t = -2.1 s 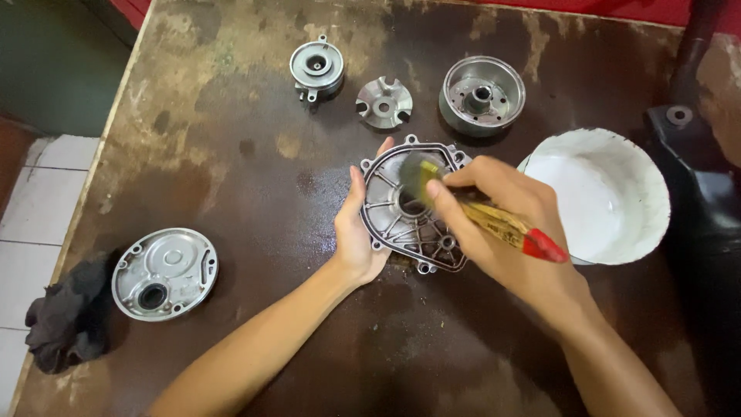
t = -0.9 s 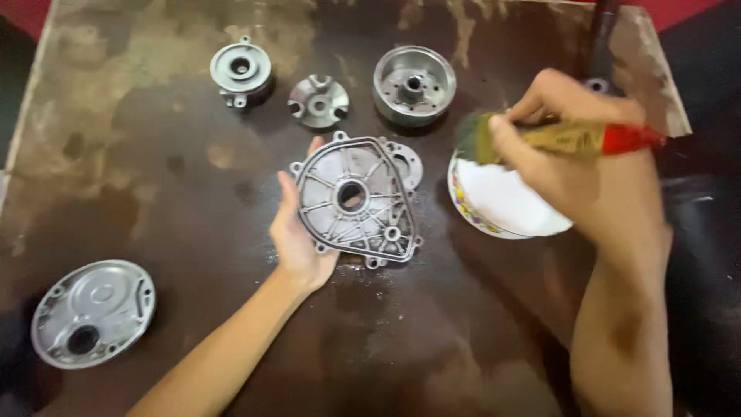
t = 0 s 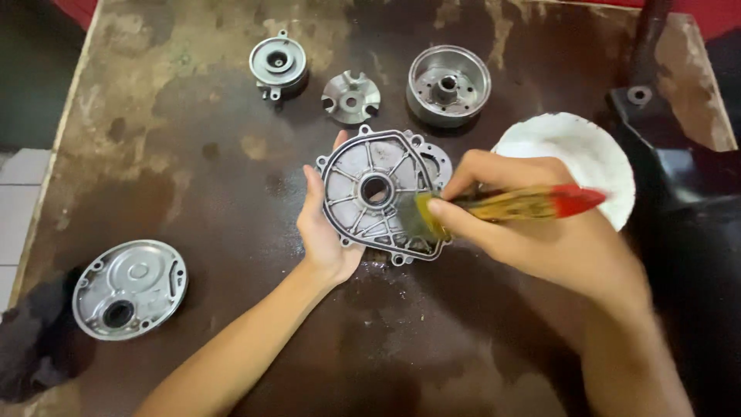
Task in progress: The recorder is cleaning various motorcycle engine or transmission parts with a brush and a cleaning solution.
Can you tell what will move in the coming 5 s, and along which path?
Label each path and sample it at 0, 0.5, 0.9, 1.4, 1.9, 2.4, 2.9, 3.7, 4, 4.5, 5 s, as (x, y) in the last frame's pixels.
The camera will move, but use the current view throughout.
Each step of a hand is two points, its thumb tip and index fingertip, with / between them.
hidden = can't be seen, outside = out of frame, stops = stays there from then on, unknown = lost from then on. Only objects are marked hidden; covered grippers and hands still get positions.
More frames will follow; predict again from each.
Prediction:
paintbrush with red-tipped wooden handle: (498, 208) (465, 207) (465, 212) (465, 208) (478, 201) (479, 192) (470, 203) (463, 210) (472, 201) (467, 200) (436, 215)
right hand: (436, 201)/(451, 200) (413, 203)/(427, 205) (418, 202)/(433, 201) (415, 197)/(429, 197) (426, 194)/(439, 191) (429, 185)/(445, 181) (421, 197)/(437, 196) (413, 204)/(427, 203) (416, 201)/(429, 201) (407, 204)/(421, 203) (382, 216)/(394, 216)

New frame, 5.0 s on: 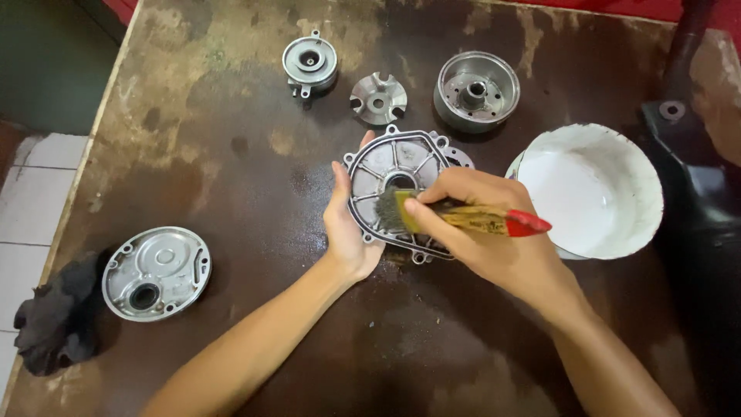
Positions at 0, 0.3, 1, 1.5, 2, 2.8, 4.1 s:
silver ribbed engine cover: (403, 193) (406, 195) (421, 190) (410, 206) (385, 185) (383, 190) (394, 197)
paintbrush with red-tipped wooden handle: (462, 218) (458, 229) (511, 184) (471, 207) (462, 222) (451, 237) (430, 258)
left hand: (332, 160)/(375, 131) (335, 159)/(378, 132) (358, 157)/(361, 139) (390, 206)/(422, 198) (348, 188)/(404, 135) (365, 162)/(406, 142) (381, 176)/(409, 150)
right hand: (408, 216)/(419, 216) (409, 221)/(421, 220) (520, 176)/(505, 193) (475, 189)/(478, 181) (445, 206)/(437, 191) (450, 214)/(443, 198) (423, 238)/(426, 213)

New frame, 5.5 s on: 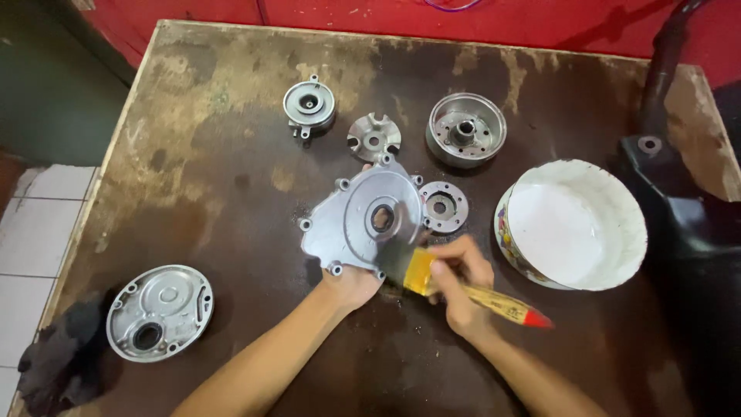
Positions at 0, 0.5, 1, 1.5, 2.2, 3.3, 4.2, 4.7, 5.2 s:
silver ribbed engine cover: (364, 220) (362, 219) (361, 214) (367, 219) (369, 224) (375, 225) (387, 227) (379, 224) (378, 223)
paintbrush with red-tipped wooden handle: (461, 290) (458, 292) (458, 283) (455, 284) (456, 284) (431, 282) (425, 276) (438, 271) (449, 279)
left hand: (351, 210)/(373, 179) (334, 211)/(378, 190) (330, 206)/(395, 192) (346, 204)/(380, 178) (350, 204)/(382, 176) (353, 203)/(389, 180) (379, 233)/(404, 172) (373, 200)/(399, 181) (364, 207)/(390, 174)
right hand: (447, 253)/(447, 247) (444, 256)/(442, 249) (444, 252)/(441, 244) (442, 252)/(440, 245) (441, 254)/(440, 246) (412, 264)/(415, 244) (414, 267)/(425, 242) (420, 260)/(427, 243) (432, 256)/(435, 241)

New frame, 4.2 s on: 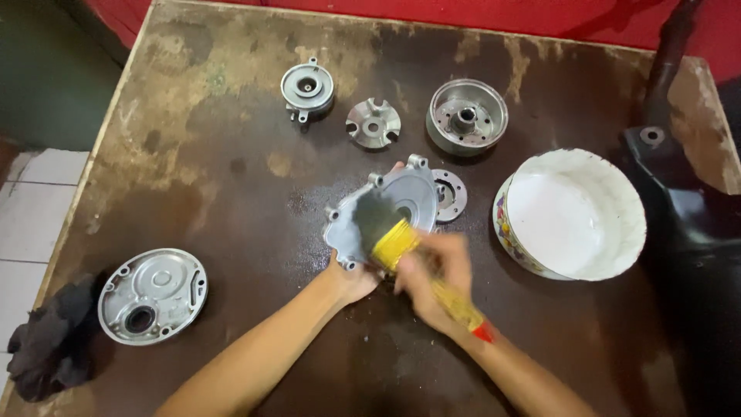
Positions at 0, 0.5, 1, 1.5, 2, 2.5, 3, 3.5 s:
silver ribbed engine cover: (383, 217) (376, 214) (374, 213) (375, 212) (374, 214) (368, 214) (362, 208) (357, 210)
paintbrush with red-tipped wooden handle: (421, 268) (435, 263) (445, 270) (449, 262) (452, 264) (460, 269) (468, 273) (457, 280)
left hand: (375, 222)/(402, 161) (369, 189)/(396, 170) (361, 195)/(387, 163) (362, 191)/(387, 163) (363, 199)/(388, 162) (360, 202)/(383, 159) (337, 184)/(373, 155) (332, 181)/(371, 155)
right hand: (411, 258)/(421, 232) (417, 251)/(424, 234) (429, 247)/(432, 232) (435, 241)/(439, 227) (440, 237)/(445, 224) (447, 238)/(451, 227) (449, 247)/(450, 238) (437, 247)/(439, 241)

